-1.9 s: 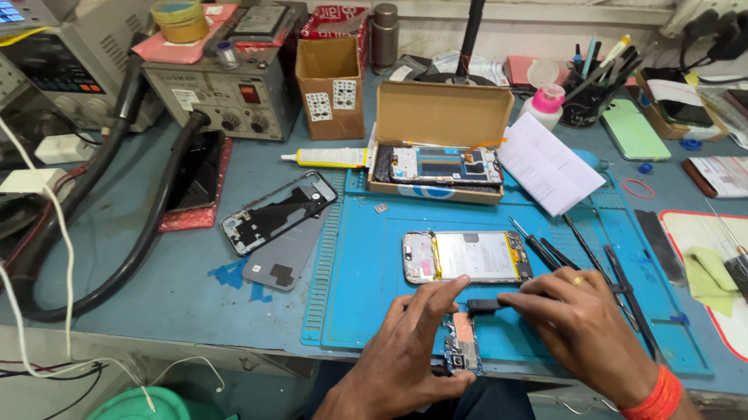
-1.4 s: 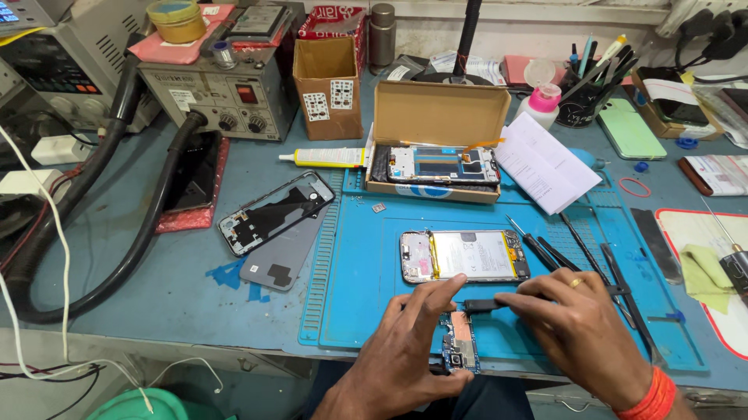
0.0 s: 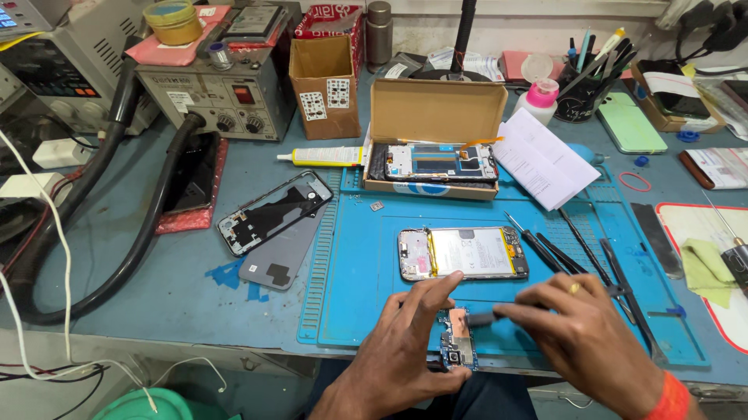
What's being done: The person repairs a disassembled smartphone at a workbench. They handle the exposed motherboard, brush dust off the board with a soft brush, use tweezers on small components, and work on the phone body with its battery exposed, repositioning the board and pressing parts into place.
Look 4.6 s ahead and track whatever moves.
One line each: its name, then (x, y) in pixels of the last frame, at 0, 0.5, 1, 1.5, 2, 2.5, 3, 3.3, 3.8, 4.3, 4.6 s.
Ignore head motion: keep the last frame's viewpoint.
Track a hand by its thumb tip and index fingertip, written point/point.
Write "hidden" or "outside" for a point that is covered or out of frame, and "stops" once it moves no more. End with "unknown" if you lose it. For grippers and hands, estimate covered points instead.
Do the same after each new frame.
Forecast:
black cleaning brush: (490, 317) (493, 346) (519, 299) (441, 247) (427, 235) (445, 236) (445, 236) (445, 236) (467, 227) (435, 232) (438, 230)
phone body with exposed battery: (462, 253) (462, 253) (462, 253) (449, 263) (444, 258) (451, 257) (451, 257) (452, 257) (459, 253) stops
left hand: (463, 380)/(457, 275) (464, 380)/(459, 277) (474, 384)/(460, 291) (403, 230)/(423, 184) (391, 231)/(412, 181) (392, 231)/(412, 178) (393, 231)/(413, 179) (394, 232)/(414, 180) (404, 236)/(415, 186) stops
right hand: (537, 338)/(501, 312) (540, 356)/(506, 333) (544, 321)/(527, 294) (461, 263)/(449, 246) (450, 256)/(441, 237) (458, 255)/(448, 236) (457, 254)/(446, 235) (453, 256)/(444, 234) (480, 246)/(471, 229) (463, 235)/(437, 226) (467, 236)/(441, 227)

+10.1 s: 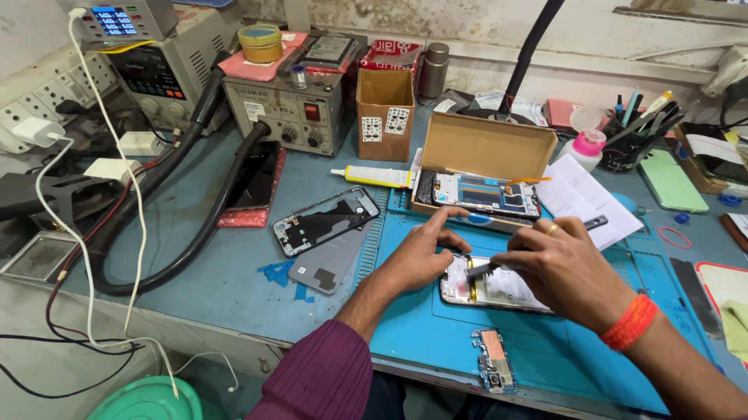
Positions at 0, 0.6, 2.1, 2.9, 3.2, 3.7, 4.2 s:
black cleaning brush: (489, 268) (622, 284) (683, 304) stops
phone motherboard with copper shield: (493, 359) (493, 359) (501, 357) (441, 313) (441, 307) (467, 330) (489, 329)
phone body with exposed battery: (500, 285) (502, 283) (515, 280) (507, 289) (507, 322) (514, 327) (518, 328)
left hand: (446, 256)/(466, 213) (449, 255)/(467, 217) (516, 395)/(504, 314) (452, 351)/(419, 271) (451, 346)/(421, 261) (467, 372)/(477, 292) (483, 361)/(490, 272)
right hand: (513, 274)/(488, 263) (638, 295)/(621, 274) (581, 339)/(582, 318) (509, 325)/(502, 258) (511, 359)/(509, 290) (505, 374)/(518, 299) (500, 369)/(523, 304)

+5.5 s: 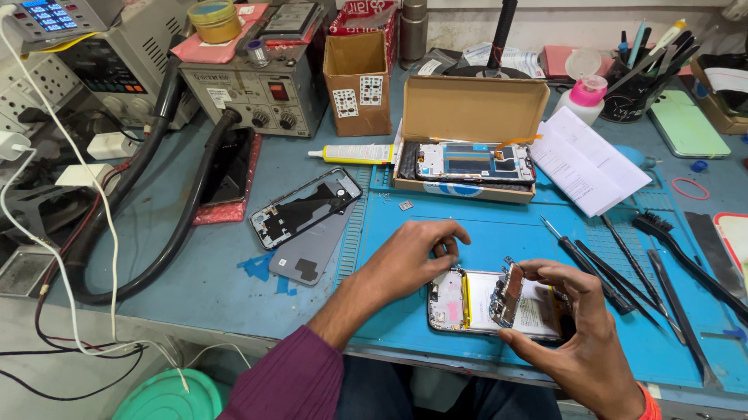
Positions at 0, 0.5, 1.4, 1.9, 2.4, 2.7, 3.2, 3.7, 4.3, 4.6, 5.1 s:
phone motherboard with copper shield: (506, 295) (507, 294) (507, 294) (507, 295) (502, 295) (498, 296) (484, 298) stops
phone body with exposed battery: (493, 302) (491, 301) (490, 305) (489, 305) (489, 306) (485, 307) (481, 308) (493, 305) (484, 305) (463, 292) (487, 306)
left hand: (451, 259)/(462, 242) (435, 283)/(443, 262) (472, 327)/(485, 276) (454, 317)/(457, 258) (433, 314)/(434, 265) (437, 329)/(435, 266) (435, 329)/(435, 268) (434, 330)/(432, 269) (423, 328)/(426, 265) (410, 273)/(424, 256) (429, 333)/(432, 268)
right hand: (503, 334)/(542, 272) (502, 333)/(540, 272) (503, 334)/(540, 273) (503, 334)/(541, 275) (497, 334)/(534, 276) (492, 333)/(526, 278) (482, 333)/(501, 283) (703, 330)/(738, 298) outside outside outside

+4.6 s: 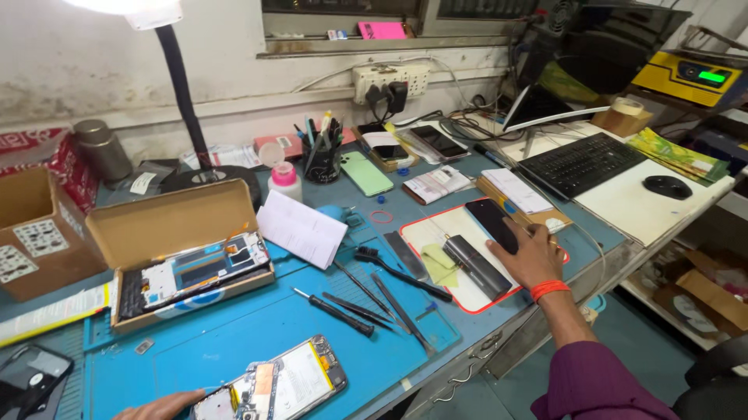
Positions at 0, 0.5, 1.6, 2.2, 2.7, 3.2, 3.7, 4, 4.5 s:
phone motherboard with copper shield: (258, 391) (258, 391) (263, 389) outside outside outside outside outside (210, 414)
phone body with exposed battery: (275, 385) (280, 395) (256, 412) (246, 414) (244, 417) (242, 418) (242, 418) (249, 416) (271, 405)
left hand: (208, 404)/(221, 373) outside/(210, 394) outside/(203, 391) outside/(172, 386) outside/(173, 387) stops
right hand: (490, 247)/(509, 220) (454, 252)/(470, 214) outside/(256, 346) outside/(194, 399) outside/(199, 414) outside/(210, 417) outside/(207, 413) outside/(216, 408) outside/(277, 369)

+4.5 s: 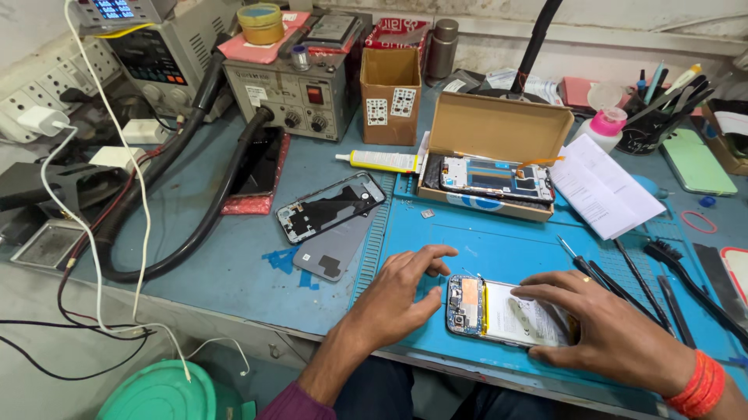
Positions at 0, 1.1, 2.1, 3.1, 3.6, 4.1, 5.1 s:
phone body with exposed battery: (510, 315) (486, 324) (489, 336) stops
black tweezers: (625, 295) (625, 295) (654, 300) (554, 308) (545, 301) (540, 302) (558, 295)
left hand: (438, 294)/(452, 253) (460, 302)/(465, 251) (457, 301)/(484, 255) (452, 298)/(482, 265) (454, 298)/(482, 262) (454, 297)/(479, 262) (450, 295)/(478, 254)
right hand: (536, 357)/(515, 292) (560, 304)/(574, 282) (628, 298)/(633, 280) (545, 321)/(542, 304) (528, 312)/(531, 292) (530, 314)/(533, 294) (549, 306)/(552, 288)

